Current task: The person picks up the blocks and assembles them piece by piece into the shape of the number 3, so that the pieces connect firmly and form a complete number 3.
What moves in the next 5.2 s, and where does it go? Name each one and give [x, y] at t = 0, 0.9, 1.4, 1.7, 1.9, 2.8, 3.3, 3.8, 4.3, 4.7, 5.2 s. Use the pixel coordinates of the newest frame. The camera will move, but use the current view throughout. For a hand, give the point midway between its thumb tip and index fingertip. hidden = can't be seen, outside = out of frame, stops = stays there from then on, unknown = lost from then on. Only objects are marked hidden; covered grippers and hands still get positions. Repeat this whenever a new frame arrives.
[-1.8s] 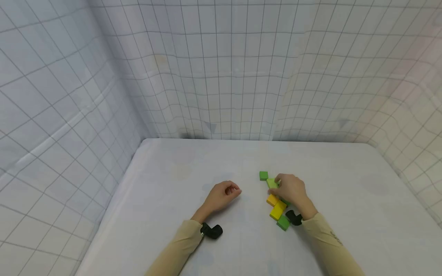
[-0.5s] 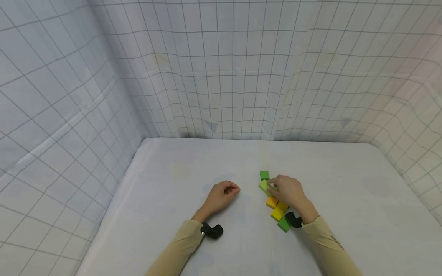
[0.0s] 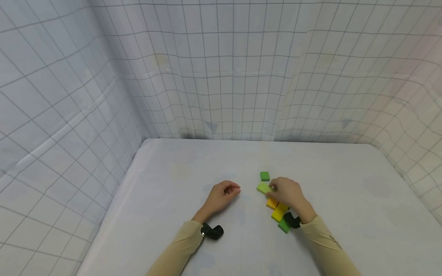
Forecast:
light green rectangular block: [264, 189] [245, 192] stops
orange-yellow square block: [272, 203] [272, 203] [272, 203] [272, 203] [271, 201] [268, 199] [261, 195] [258, 193] stops
right hand: [260, 191] [240, 193] [245, 193] [257, 198] [261, 202] [258, 201] [251, 196] [248, 195] stops

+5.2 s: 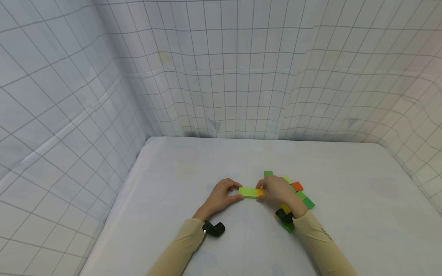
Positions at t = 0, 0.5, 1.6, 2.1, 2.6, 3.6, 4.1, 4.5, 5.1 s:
green square block: [269, 173] [269, 173] [267, 175] [266, 174] [267, 176] [265, 183] stops
right hand: [250, 194] [251, 192] [258, 177] [259, 174] [260, 177] [261, 183] [260, 185] [261, 186] [257, 191]

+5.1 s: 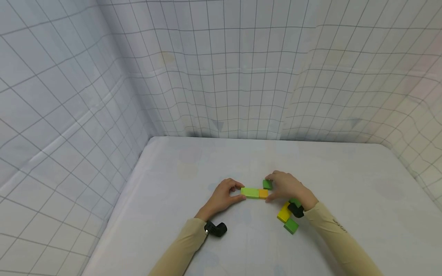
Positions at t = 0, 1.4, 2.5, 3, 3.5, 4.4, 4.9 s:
right hand: [259, 191] [277, 216] [273, 212] [268, 210] [269, 209] [276, 205] [278, 226]

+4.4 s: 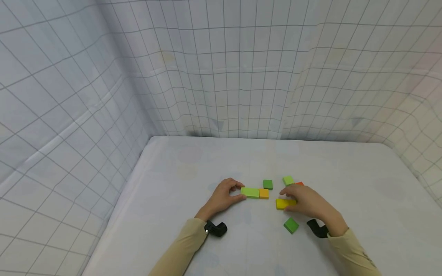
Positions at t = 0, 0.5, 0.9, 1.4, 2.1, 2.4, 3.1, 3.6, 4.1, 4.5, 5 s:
green square block: [291, 225] [290, 224] [293, 225] [294, 224] [274, 219] [272, 217] [271, 210] [270, 205] stops
right hand: [276, 205] [278, 226] [276, 225] [284, 228] [265, 223] [266, 220] [265, 213] [264, 208] [264, 206] [265, 204] [280, 195]

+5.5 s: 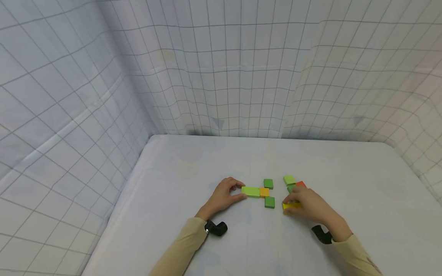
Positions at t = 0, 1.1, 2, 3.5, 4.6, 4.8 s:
yellow rectangular block: [291, 205] [315, 214] stops
light green square block: [289, 179] [289, 179] [287, 179] [284, 182] [285, 196] [286, 200]
right hand: [277, 209] [286, 207] [280, 185] [280, 183] [279, 197] [279, 200]

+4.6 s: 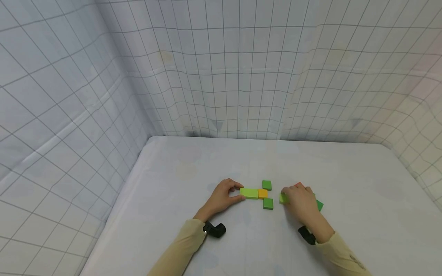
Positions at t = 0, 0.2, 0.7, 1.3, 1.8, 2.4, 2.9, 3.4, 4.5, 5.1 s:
light green square block: [283, 198] [284, 202] [284, 210] [284, 215] [277, 220] [273, 216] [271, 215] stops
right hand: [277, 199] [278, 202] [278, 211] [278, 218] [271, 223] [267, 219] stops

